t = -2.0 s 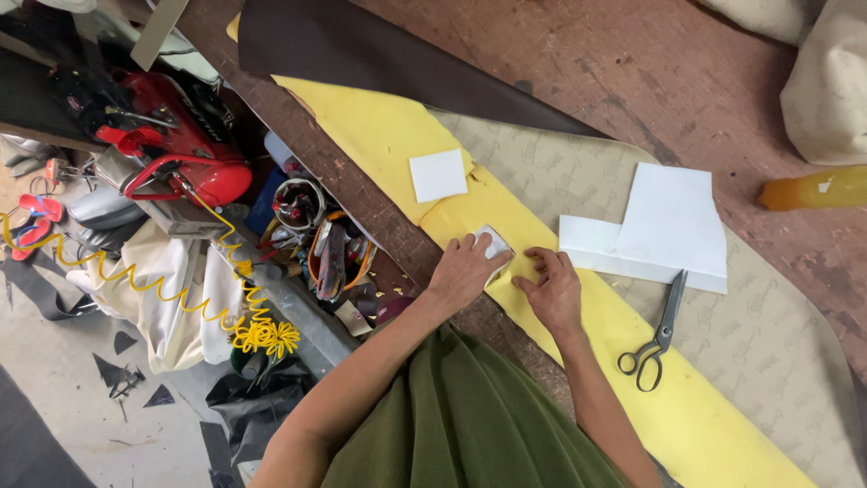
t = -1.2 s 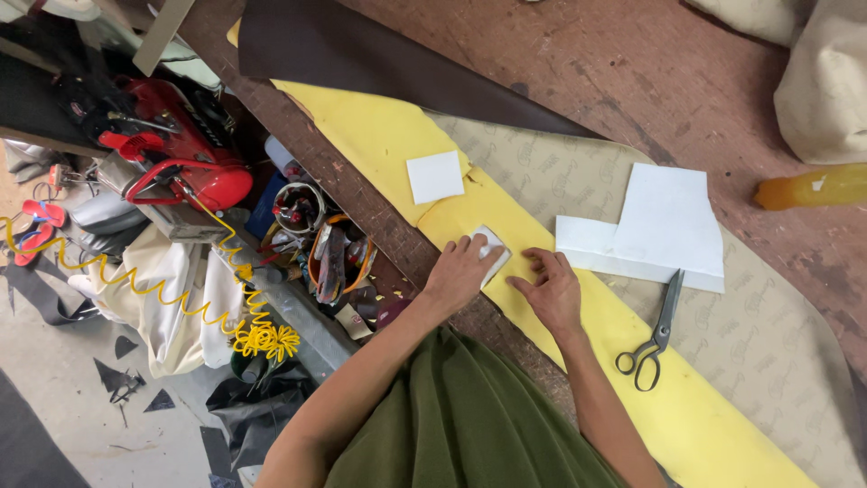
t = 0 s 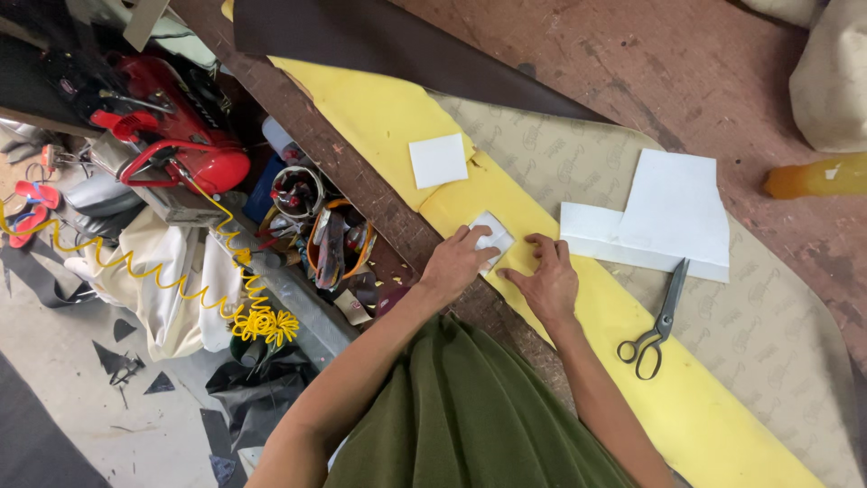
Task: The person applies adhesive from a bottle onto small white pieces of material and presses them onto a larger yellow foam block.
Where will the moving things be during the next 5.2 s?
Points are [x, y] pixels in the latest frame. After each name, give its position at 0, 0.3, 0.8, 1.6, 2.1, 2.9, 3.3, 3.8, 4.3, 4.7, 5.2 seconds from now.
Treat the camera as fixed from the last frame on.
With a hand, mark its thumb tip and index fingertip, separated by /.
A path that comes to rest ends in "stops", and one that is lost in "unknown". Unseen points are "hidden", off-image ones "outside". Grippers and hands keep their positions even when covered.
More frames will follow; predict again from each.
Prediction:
left hand: [479, 266]/[495, 252] [478, 267]/[493, 252] [474, 275]/[483, 246] [479, 277]/[479, 245] [477, 278]/[475, 248] [486, 269]/[496, 238] [473, 262]/[501, 239] [472, 260]/[497, 242] [477, 260]/[491, 245] stops
right hand: [499, 273]/[531, 241] [500, 274]/[531, 242] [509, 254]/[495, 225] [500, 255]/[486, 218] [505, 258]/[496, 232] [525, 270]/[519, 245] [520, 271]/[520, 246] [519, 269]/[519, 246] [502, 261]/[518, 245] [499, 272]/[520, 249] [497, 268]/[520, 246]

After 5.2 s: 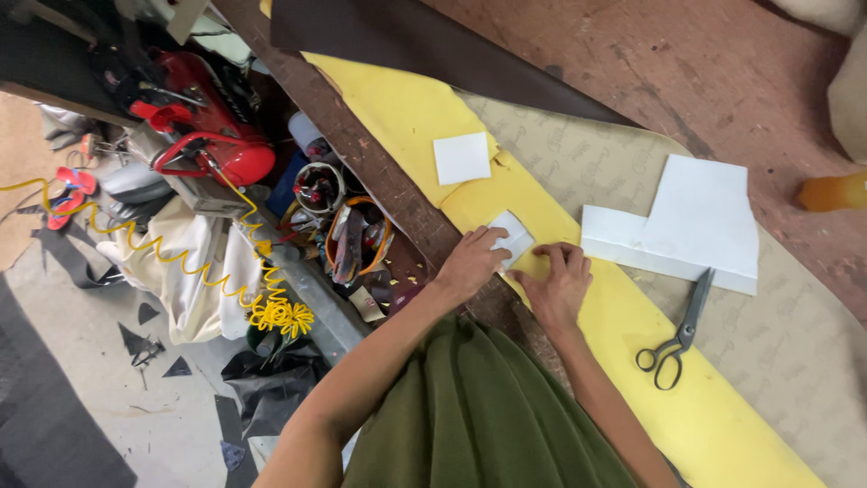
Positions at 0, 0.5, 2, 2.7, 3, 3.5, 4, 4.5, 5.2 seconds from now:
plastic bottle of yellow adhesive: [836, 192] [836, 192] [836, 192] [836, 192] [836, 192] [836, 192] [836, 192] outside [489, 140]
left hand: [497, 269]/[508, 258] [461, 261]/[476, 245] [451, 278]/[471, 251] [451, 282]/[470, 252] [454, 283]/[470, 255] [453, 272]/[449, 270] [485, 284]/[480, 275] [484, 242]/[460, 250] [459, 171]/[452, 167]
right hand: [513, 275]/[538, 253] [520, 276]/[523, 261] [503, 263]/[492, 231] [502, 265]/[495, 231] [499, 278]/[493, 247] [651, 305]/[651, 317] [864, 217]/[787, 192] outside [532, 219]/[560, 204]

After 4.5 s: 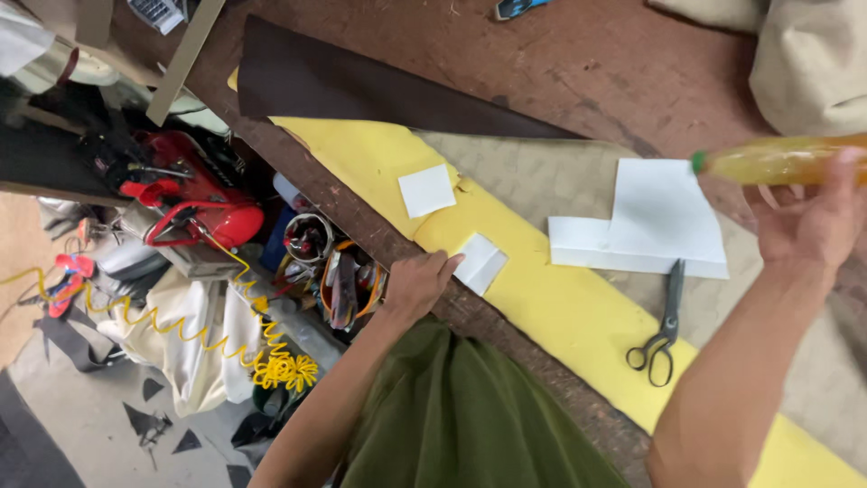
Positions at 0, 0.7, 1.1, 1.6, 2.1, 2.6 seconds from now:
plastic bottle of yellow adhesive: [793, 161] [495, 216] [481, 232] [458, 243] [433, 230] [433, 237]
left hand: [459, 261]/[438, 271] [429, 195]/[422, 192] [432, 184]/[424, 180] [421, 183]/[415, 179] stops
right hand: [840, 168]/[830, 152] [498, 238]/[523, 220] [477, 254]/[509, 238] [456, 264]/[486, 244] [433, 253]/[463, 235] [435, 262]/[465, 244]

